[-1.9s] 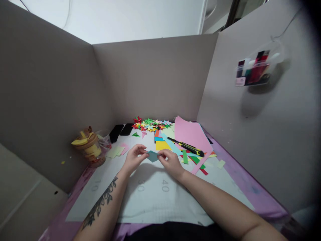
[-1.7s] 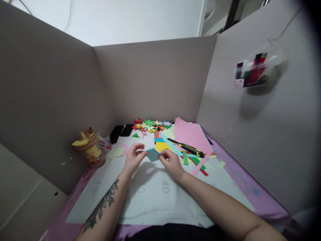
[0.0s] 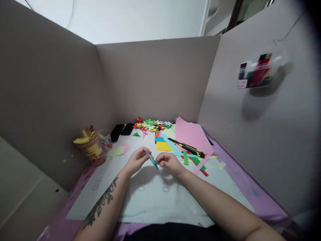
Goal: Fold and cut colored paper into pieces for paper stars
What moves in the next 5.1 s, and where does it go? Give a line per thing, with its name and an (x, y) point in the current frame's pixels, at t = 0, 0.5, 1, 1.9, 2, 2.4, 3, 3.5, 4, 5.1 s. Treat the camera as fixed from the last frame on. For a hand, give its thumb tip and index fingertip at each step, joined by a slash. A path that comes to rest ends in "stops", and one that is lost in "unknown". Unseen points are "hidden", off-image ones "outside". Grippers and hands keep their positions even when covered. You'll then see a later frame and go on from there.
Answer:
small blue paper squares: (152, 160) (155, 157) (153, 156) (156, 154) (155, 152) (154, 155) (153, 157) (152, 159) (152, 158) (152, 153)
stack of pale green and pink paper squares: (118, 151) (118, 151) (118, 151) (124, 142) (138, 144) (149, 148) (153, 153) (152, 154) hidden (152, 157)
left hand: (151, 155)/(150, 154) (151, 157)/(151, 154) (150, 158)/(151, 156) (126, 145)/(126, 143) (137, 145)/(137, 143) (150, 157)/(149, 150) (154, 160)/(151, 152) (151, 161)/(151, 153) (150, 156)/(149, 153) (150, 160)/(150, 154)
right hand: (160, 164)/(157, 162) (161, 155)/(162, 158) (159, 152)/(160, 156) (157, 153)/(157, 152) (157, 151)/(157, 150) (156, 154)/(160, 148) (155, 158)/(153, 151) (157, 157)/(153, 151) (159, 156)/(157, 154) (156, 158)/(157, 159)

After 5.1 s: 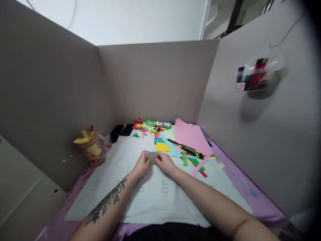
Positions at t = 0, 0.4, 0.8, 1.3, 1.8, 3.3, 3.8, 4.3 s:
stack of pale green and pink paper squares: (152, 157) (152, 158) (128, 151) (125, 153) (123, 153) stops
yellow and black utility knife: (187, 149) (187, 149) (187, 149) (182, 145) (198, 146) (200, 152) stops
large pink paper sheet: (190, 136) (190, 136) (190, 136) (190, 136) (190, 136) (186, 129) (149, 156) (149, 155)
left hand: (149, 160)/(150, 155) (149, 159)/(147, 160) (125, 151)/(124, 147) (121, 151)/(119, 146) (128, 152)/(127, 147) (133, 153)/(135, 148) (139, 157)/(137, 144) (146, 173)/(147, 155)
right hand: (156, 159)/(157, 160) (157, 158)/(159, 160) (156, 159)/(155, 161) (181, 147)/(182, 144) (197, 146)/(198, 143) (191, 140)/(185, 134) (148, 186)/(137, 180) (167, 174)/(156, 167)

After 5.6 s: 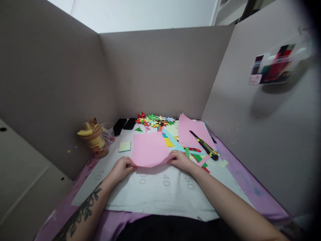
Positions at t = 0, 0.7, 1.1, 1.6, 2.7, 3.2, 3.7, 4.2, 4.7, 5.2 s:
left hand: (136, 167)/(136, 169) (135, 161)/(131, 166) (135, 162)/(131, 167) (133, 162)/(131, 166) (133, 163)/(131, 167) (133, 163)/(139, 157) (133, 164)/(139, 158) (135, 163)/(143, 158) (125, 174)/(135, 166) (126, 174)/(134, 166)
right hand: (169, 162)/(168, 162) (169, 155)/(172, 160) (169, 155)/(172, 160) (171, 155)/(172, 159) (171, 155)/(171, 159) (171, 155)/(171, 155) (147, 164)/(145, 155) (165, 171)/(165, 159) (171, 171)/(171, 160) (159, 178)/(157, 165)

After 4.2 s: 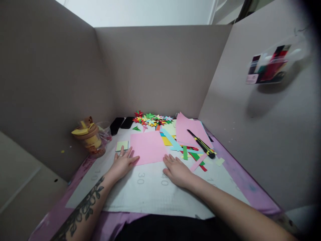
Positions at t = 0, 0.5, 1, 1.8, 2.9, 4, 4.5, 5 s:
large pink paper sheet: (148, 147) (149, 147) (147, 148) (158, 124) (152, 151) (147, 145) (147, 147) (149, 148)
left hand: (133, 163)/(140, 157) (123, 174)/(132, 166) (123, 174)/(132, 165) (142, 156)/(135, 146) (133, 169)/(131, 155) (146, 179)/(140, 162) (159, 174)/(152, 159) (149, 162)/(146, 150)
right hand: (163, 170)/(163, 158) (169, 169)/(169, 159) (157, 177)/(155, 164) (169, 143)/(171, 132) (165, 169)/(164, 156) (145, 163)/(150, 155) (158, 158)/(157, 147) (163, 158)/(162, 147)

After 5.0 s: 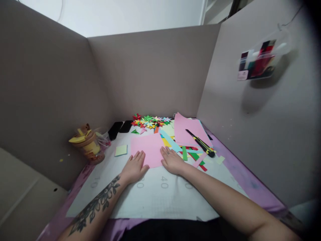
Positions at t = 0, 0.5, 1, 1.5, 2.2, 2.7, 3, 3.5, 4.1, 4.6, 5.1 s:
left hand: (148, 166)/(145, 154) (144, 177)/(147, 164) (149, 183)/(152, 169) (136, 183)/(133, 171) (143, 164)/(146, 162) (133, 160)/(133, 165) (132, 158)/(131, 159) (132, 158)/(129, 153) (132, 158)/(129, 155) (132, 158)/(129, 155) (138, 161)/(147, 160)
right hand: (162, 160)/(161, 149) (156, 179)/(149, 167) (160, 178)/(154, 167) (172, 174)/(166, 168) (162, 163)/(154, 154) (164, 153)/(164, 156) (163, 148)/(166, 150) (164, 149)/(163, 145) (163, 150)/(162, 148) (165, 150)/(162, 149) (157, 157)/(151, 157)

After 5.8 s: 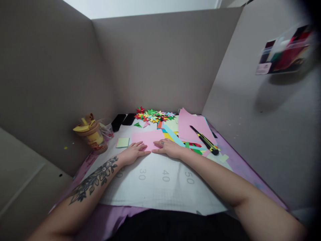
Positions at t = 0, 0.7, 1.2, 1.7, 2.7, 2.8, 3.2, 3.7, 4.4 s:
large pink paper sheet: (149, 141) (149, 142) (149, 142) (146, 140) (148, 141) (148, 141) (148, 140) (148, 142) (156, 122)
left hand: (141, 153)/(151, 153) (126, 161)/(133, 158) (127, 162)/(132, 157) (161, 149)/(160, 142) (144, 156)/(142, 145) (145, 156)/(142, 145) (150, 163)/(150, 151) (139, 166)/(136, 154) (141, 152)/(133, 141)
right hand: (158, 153)/(151, 148) (172, 152)/(167, 151) (135, 156)/(137, 143) (161, 151)/(161, 141) (153, 151)/(156, 141) (156, 150)/(160, 139) (155, 162)/(153, 149) (160, 160)/(159, 156) (164, 139)/(164, 129)

